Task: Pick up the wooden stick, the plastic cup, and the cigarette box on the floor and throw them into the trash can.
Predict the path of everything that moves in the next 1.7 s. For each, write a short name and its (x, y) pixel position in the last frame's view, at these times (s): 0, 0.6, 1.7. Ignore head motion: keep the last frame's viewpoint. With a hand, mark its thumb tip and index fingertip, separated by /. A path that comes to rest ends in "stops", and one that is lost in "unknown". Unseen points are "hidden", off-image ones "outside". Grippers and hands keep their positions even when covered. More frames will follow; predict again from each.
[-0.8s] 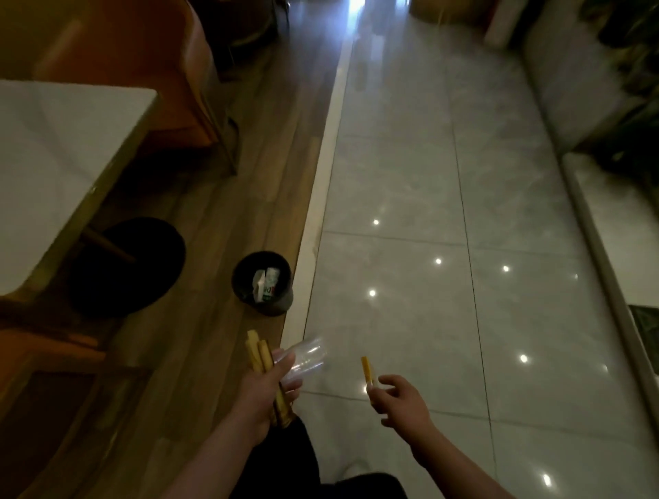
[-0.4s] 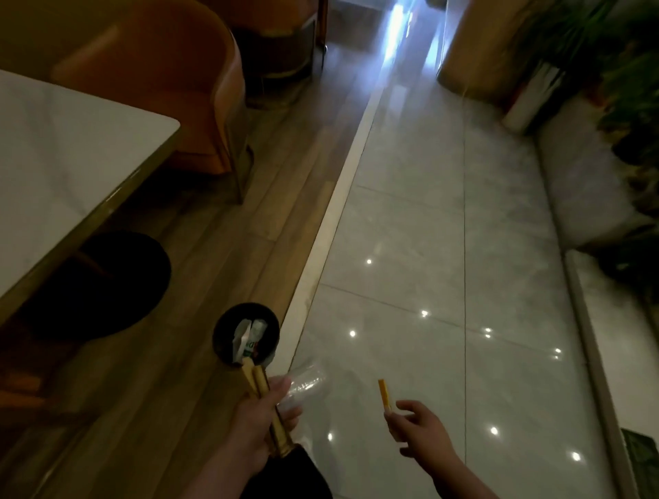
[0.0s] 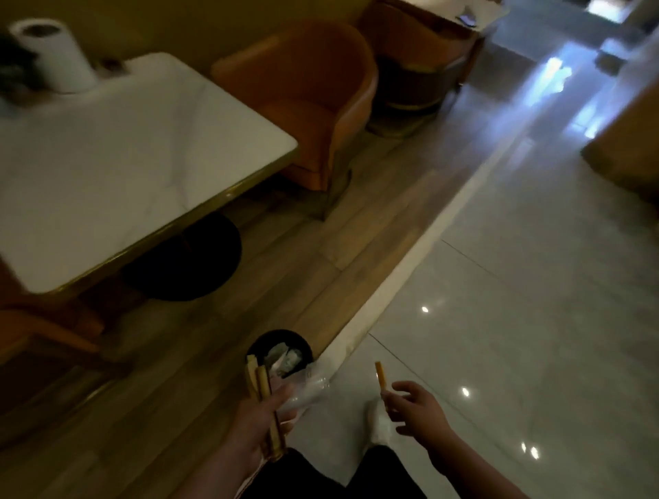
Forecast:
bundle of wooden sticks: (265, 405) (287, 373) (263, 354)
clear plastic cup: (304, 389) (301, 362) (274, 364)
yellow cigarette box: (381, 378) (317, 319) (285, 362)
left hand: (292, 388)/(288, 386) (302, 360)/(290, 372) (286, 380)/(270, 387)
right hand: (383, 395)/(389, 390) (319, 319)/(322, 320) (298, 357)/(296, 352)

